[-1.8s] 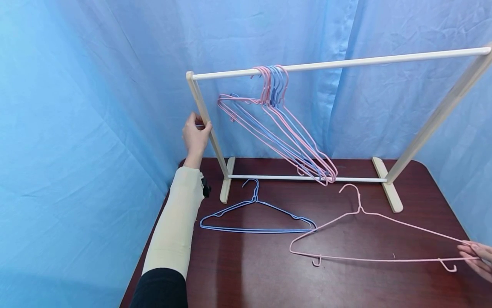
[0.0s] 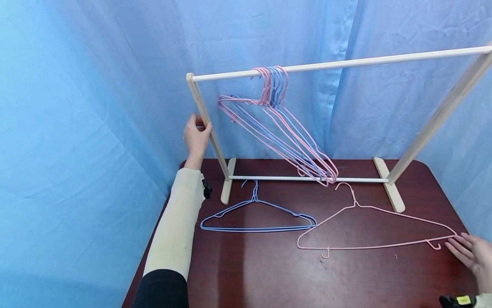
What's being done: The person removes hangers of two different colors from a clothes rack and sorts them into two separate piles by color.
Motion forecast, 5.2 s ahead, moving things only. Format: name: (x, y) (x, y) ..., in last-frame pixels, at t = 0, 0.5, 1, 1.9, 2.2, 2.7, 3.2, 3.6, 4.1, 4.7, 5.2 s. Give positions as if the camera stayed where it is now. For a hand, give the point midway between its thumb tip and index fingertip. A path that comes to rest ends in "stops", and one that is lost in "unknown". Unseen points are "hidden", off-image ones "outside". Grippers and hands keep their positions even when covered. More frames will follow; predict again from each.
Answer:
pink notched wire hanger: (291, 133) (291, 133) (291, 133) (291, 133) (291, 134) (294, 132) (305, 127) (312, 127) (325, 134) (341, 142) (348, 151)

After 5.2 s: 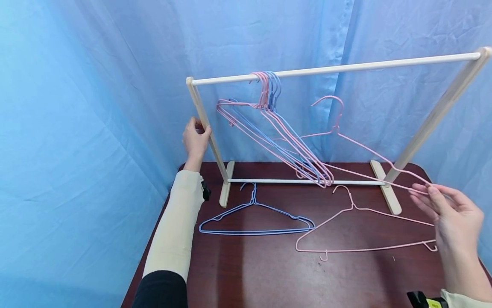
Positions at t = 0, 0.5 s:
pink notched wire hanger: (344, 153) (349, 167)

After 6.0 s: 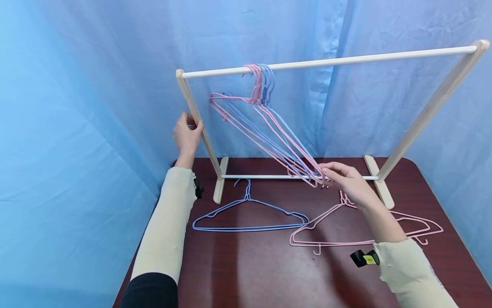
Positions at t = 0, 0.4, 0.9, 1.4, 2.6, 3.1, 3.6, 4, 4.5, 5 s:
light blue wire hanger: (280, 130) (283, 129) (297, 128) (325, 124) (320, 165) (305, 179) (291, 189) (278, 197) (265, 209) (253, 218)
right hand: (323, 169) (331, 165) (352, 155) (384, 160) (380, 191) (368, 196) (354, 201) (343, 204) (327, 210) (313, 214)

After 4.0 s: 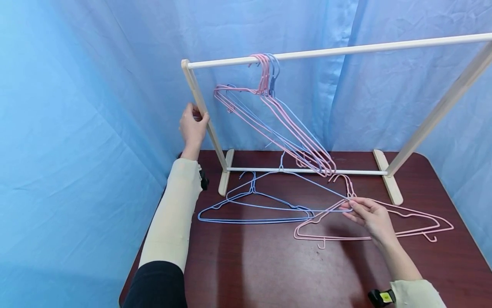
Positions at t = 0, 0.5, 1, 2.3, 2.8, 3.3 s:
light blue wire hanger: (284, 192) (270, 204) (258, 212) stops
right hand: (350, 200) (333, 206) (319, 210) (316, 213) (323, 204) (328, 189)

